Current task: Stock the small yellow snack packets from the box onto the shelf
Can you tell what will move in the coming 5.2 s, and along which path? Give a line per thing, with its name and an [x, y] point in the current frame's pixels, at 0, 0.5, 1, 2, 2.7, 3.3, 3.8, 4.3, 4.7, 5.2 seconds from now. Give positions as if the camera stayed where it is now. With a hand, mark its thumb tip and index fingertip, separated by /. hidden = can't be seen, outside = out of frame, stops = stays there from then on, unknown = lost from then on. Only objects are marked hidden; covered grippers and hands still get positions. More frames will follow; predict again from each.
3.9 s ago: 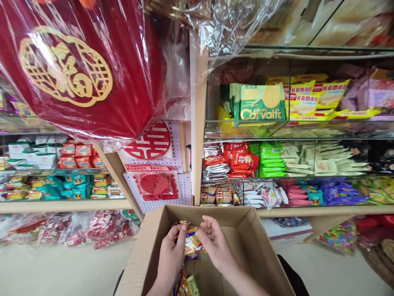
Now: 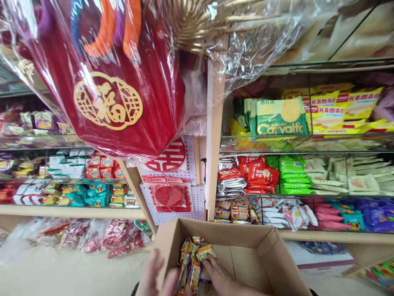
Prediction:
small yellow snack packet: hidden hidden [214, 277] [219, 266] [240, 242] hidden hidden hidden hidden hidden
small yellow snack packet: [205, 252] [205, 252] [205, 252] [205, 252] [205, 252] [205, 252] [205, 252] [205, 252] [205, 252] [217, 268]

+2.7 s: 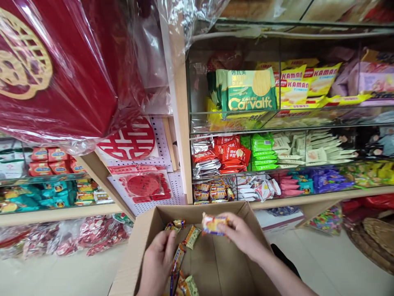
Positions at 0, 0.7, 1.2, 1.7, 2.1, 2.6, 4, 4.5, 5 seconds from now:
small yellow snack packet: [192, 237] [192, 237] [192, 237] [192, 237] [192, 237] [196, 249] [203, 238] [223, 182] hidden
left hand: [175, 235]/[176, 239] [155, 241]/[150, 226] [155, 242]/[150, 227] [155, 241]/[150, 225] [157, 237]/[150, 223] [154, 237]/[151, 221] [196, 244]/[191, 224] [160, 237]/[156, 225] [162, 240]/[161, 231]

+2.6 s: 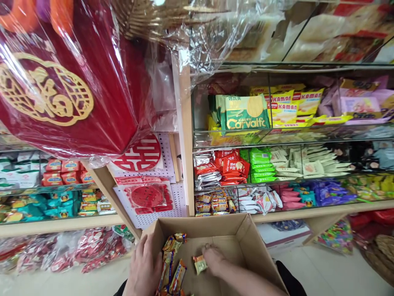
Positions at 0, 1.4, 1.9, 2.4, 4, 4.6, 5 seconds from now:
small yellow snack packet: [199, 264] [207, 250] [226, 194] hidden hidden hidden hidden
small yellow snack packet: hidden hidden [170, 265] [170, 265] [171, 258] [187, 255] [200, 252]
left hand: [158, 248]/[155, 232] [200, 255]/[195, 235] [163, 249]/[160, 237] [165, 252]/[164, 243] [169, 287]/[179, 272] unknown
right hand: [206, 269]/[202, 260] [223, 260]/[221, 245] [229, 199]/[229, 191] unknown

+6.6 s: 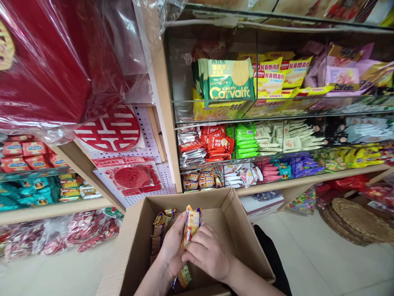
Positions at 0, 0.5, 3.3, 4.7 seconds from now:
small yellow snack packet: [191, 225] [199, 241] hidden hidden
small yellow snack packet: [184, 276] [184, 276] hidden [184, 224]
left hand: [189, 213]/[196, 211] [188, 221]/[192, 220] [149, 225]/[150, 220] [181, 233]/[179, 212]
right hand: [188, 253]/[192, 252] [206, 235]/[207, 232] unknown

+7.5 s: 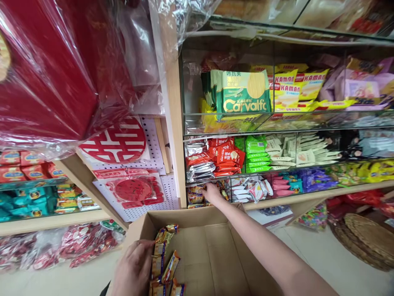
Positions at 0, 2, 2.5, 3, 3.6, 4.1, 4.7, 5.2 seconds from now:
small yellow snack packet: [171, 267] [173, 268] [183, 242] [195, 241] [196, 250] [236, 205] [228, 205] [223, 205]
left hand: [151, 250]/[154, 246] [158, 252]/[160, 248] [168, 239]/[171, 234] [190, 248]/[185, 232] [184, 248]/[182, 231] [157, 246]/[158, 236] [149, 250]/[151, 242] [180, 254]/[176, 235]
right hand: [200, 190]/[202, 186] [184, 270]/[177, 260] [192, 250]/[188, 243] [205, 239]/[205, 231] [209, 266]/[207, 259] [236, 210]/[231, 200] [228, 188]/[225, 188] [222, 218]/[223, 221]

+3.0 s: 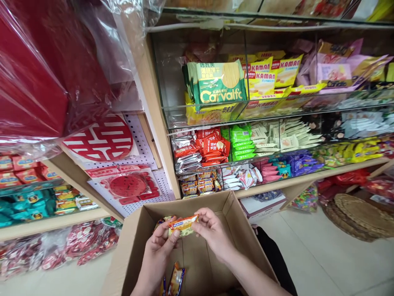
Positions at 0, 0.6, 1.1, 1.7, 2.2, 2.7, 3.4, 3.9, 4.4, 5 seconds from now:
small yellow snack packet: [183, 225] [185, 232] [222, 191] [215, 192] [210, 192] [173, 254] [174, 256] [175, 255] [190, 224] [215, 178]
left hand: [179, 232]/[176, 220] [173, 232]/[172, 218] [151, 234]/[152, 225] [145, 239]/[147, 232] [172, 239]/[168, 223] [177, 239]/[175, 242] [179, 242]/[176, 244] [179, 241]/[175, 245] [175, 216]/[181, 215] [138, 227]/[129, 221]
right hand: [192, 223]/[194, 217] [197, 246]/[194, 240] [224, 197]/[219, 188] [218, 178]/[215, 178] [211, 204]/[213, 208] [209, 195]/[206, 196] [216, 177]/[213, 178] [214, 179]/[213, 181] [191, 230]/[188, 223] [218, 181]/[219, 180]

